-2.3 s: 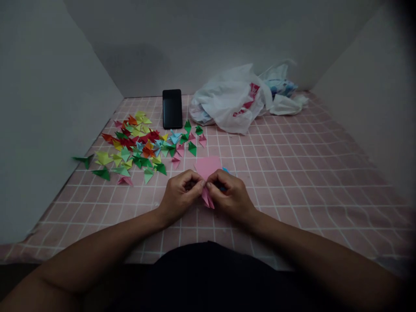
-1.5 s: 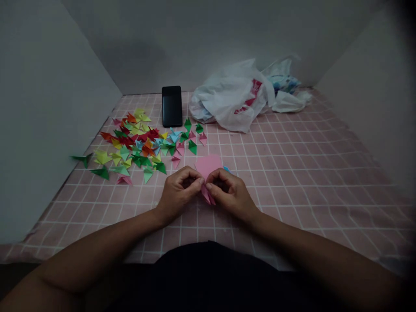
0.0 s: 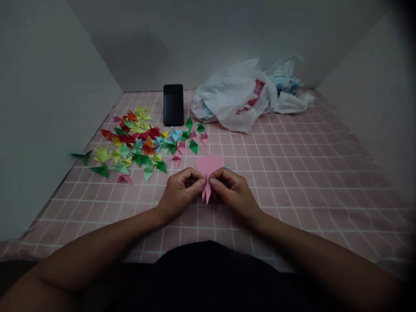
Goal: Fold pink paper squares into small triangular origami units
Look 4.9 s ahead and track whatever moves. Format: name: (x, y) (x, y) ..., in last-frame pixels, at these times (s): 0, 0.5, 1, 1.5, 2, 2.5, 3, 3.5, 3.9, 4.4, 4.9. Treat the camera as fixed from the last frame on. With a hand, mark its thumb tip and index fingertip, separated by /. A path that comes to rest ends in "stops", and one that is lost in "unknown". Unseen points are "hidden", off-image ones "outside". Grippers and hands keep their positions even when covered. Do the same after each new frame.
folded pink origami paper: (207, 189) (207, 191) (209, 193) (208, 194) (210, 197) (211, 198) (209, 197) (205, 185) (201, 181) (204, 179) (206, 187)
left hand: (207, 181)/(204, 184) (207, 182)/(204, 186) (206, 184)/(205, 188) (207, 186)/(205, 188) (211, 190)/(208, 192) (208, 193)/(206, 194) (210, 190)/(207, 193) (201, 177)/(198, 180) (197, 175)/(194, 175) (199, 177)/(197, 169) (211, 183)/(204, 179)
right hand: (209, 181)/(212, 185) (209, 181)/(211, 186) (209, 182)/(211, 188) (209, 183)/(211, 186) (209, 182)/(213, 187) (212, 183)/(214, 189) (211, 183)/(213, 189) (208, 181)/(213, 185) (204, 189)/(211, 182) (210, 179)/(215, 173) (210, 179)/(210, 180)

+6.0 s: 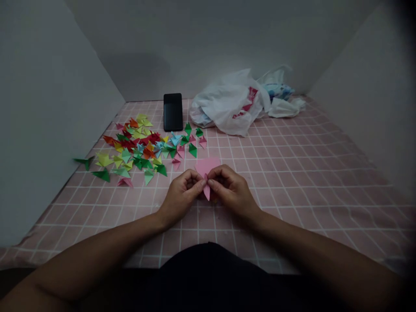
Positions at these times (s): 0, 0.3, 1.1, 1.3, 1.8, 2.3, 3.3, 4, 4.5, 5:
folded pink origami paper: (207, 188) (208, 189) (208, 189) (209, 189) (209, 188) (208, 187) (209, 180) (209, 175) stops
left hand: (208, 181)/(203, 184) (207, 181)/(204, 185) (208, 182)/(205, 186) (208, 183)/(205, 185) (208, 183)/(205, 182) (206, 182)/(203, 177) (205, 184)/(204, 174) (207, 182)/(206, 178) (207, 179)/(204, 177) (205, 182)/(200, 175)
right hand: (209, 180)/(210, 181) (209, 181)/(210, 184) (209, 179)/(210, 185) (209, 180)/(211, 185) (210, 178)/(212, 185) (211, 180)/(214, 186) (209, 176)/(214, 179) (211, 171)/(213, 179) (206, 179)/(210, 184) (205, 182)/(210, 184)

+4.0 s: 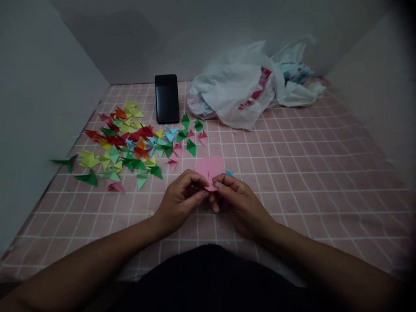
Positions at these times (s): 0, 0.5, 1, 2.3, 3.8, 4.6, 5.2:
folded pink origami paper: (210, 184) (208, 185) (207, 183) (207, 188) (205, 183) (204, 189) (207, 194)
left hand: (208, 191)/(207, 187) (209, 190)/(205, 185) (206, 192)/(200, 184) (210, 193)/(203, 191) (204, 184)/(201, 180) (205, 189)/(197, 184) (208, 192)/(202, 186)
right hand: (213, 181)/(215, 189) (207, 190)/(212, 194) (206, 193)/(211, 195) (211, 191)/(213, 201) (212, 184)/(218, 189) (210, 193)/(213, 201) (210, 191)/(215, 197)

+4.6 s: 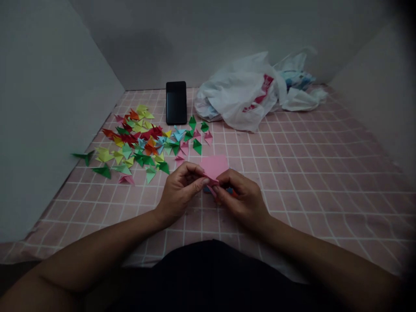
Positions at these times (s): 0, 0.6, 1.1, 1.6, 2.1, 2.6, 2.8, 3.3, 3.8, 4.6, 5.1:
folded pink origami paper: (209, 181) (213, 186) (213, 187) (211, 191) (211, 192) (206, 182) (206, 180) (208, 179) (215, 182) (213, 182) (212, 186)
left hand: (211, 180)/(203, 176) (214, 184)/(208, 179) (212, 180)/(207, 177) (211, 179)/(207, 180) (210, 180)/(207, 183) (203, 171)/(198, 175) (202, 169)/(196, 172) (204, 171)/(196, 174) (213, 179)/(207, 183) (210, 180)/(206, 185) (213, 184)/(205, 188)
right hand: (215, 185)/(218, 193) (215, 183)/(219, 189) (214, 184)/(222, 192) (214, 186)/(220, 194) (212, 188)/(219, 195) (212, 185)/(216, 190) (213, 184)/(218, 184) (211, 184)/(218, 182) (219, 176)/(224, 176) (214, 182)/(222, 187) (213, 183)/(221, 190)

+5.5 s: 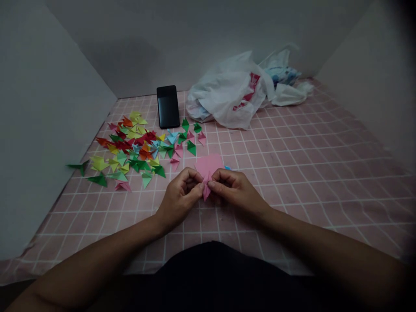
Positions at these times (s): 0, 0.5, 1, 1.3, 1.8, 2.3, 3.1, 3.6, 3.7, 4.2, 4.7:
folded pink origami paper: (207, 186) (210, 191) (211, 187) (212, 182) (211, 174) (206, 174) (208, 185) (205, 185) (206, 184) (208, 182) (205, 179)
left hand: (207, 184)/(202, 183) (218, 192)/(207, 184) (214, 187)/(210, 192) (211, 186)/(206, 194) (200, 173)/(199, 182) (202, 175)/(199, 179) (205, 179)/(204, 176) (205, 178)/(200, 180) (204, 177)/(200, 183) (210, 182)/(204, 186) (205, 179)/(201, 185)
right hand: (206, 183)/(215, 190) (206, 181)/(213, 186) (207, 180)/(213, 187) (213, 172)/(214, 186) (220, 163)/(224, 174) (213, 172)/(217, 180) (208, 182)/(214, 188) (206, 185)/(212, 191) (209, 179)/(214, 185) (207, 182)/(215, 190) (207, 179)/(211, 181)

